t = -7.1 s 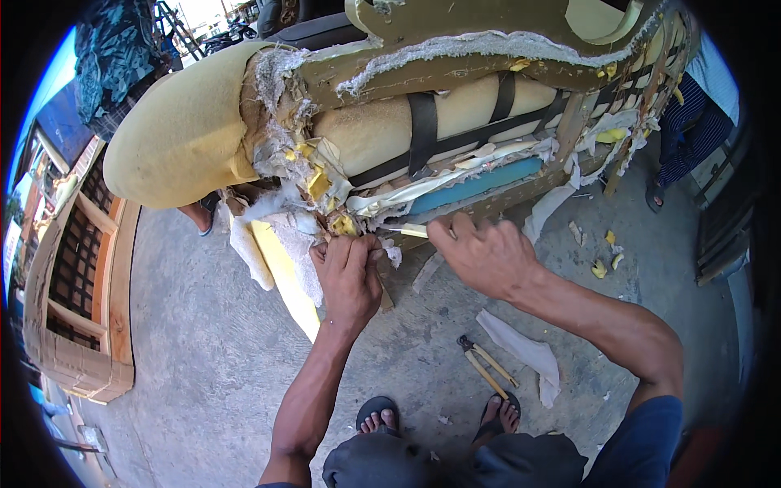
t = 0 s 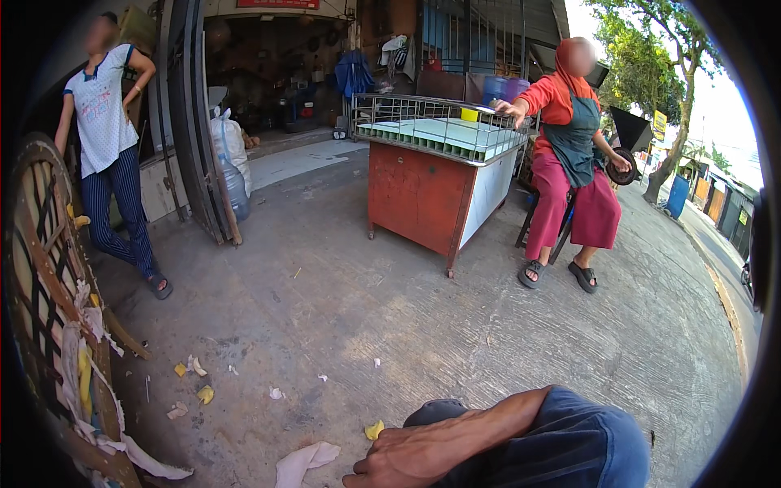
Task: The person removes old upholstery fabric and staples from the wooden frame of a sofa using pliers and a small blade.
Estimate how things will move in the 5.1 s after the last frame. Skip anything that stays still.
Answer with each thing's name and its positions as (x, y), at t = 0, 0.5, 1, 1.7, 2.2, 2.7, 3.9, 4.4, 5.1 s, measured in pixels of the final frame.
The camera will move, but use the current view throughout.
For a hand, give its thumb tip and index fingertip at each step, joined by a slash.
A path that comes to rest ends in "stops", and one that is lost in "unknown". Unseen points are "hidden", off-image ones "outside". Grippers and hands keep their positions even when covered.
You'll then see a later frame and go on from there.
right hand: outside/(370, 483) outside/(370, 485) outside/(362, 483) outside unknown

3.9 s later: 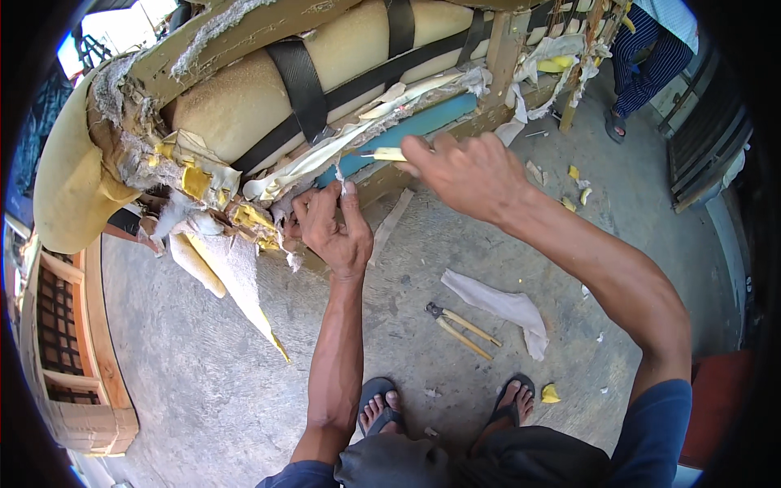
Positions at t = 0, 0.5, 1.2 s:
small blade with pale yellow handle: (389, 154) (436, 159) (446, 153)
frayed whitish upholstery fabric strip: (338, 168) (346, 168) (365, 131)
left hand: (350, 180)/(345, 181) (358, 191)/(356, 191) (367, 131)/(380, 144)
right hand: (413, 167)/(436, 152) (463, 155)/(480, 147) (456, 168)/(476, 164)

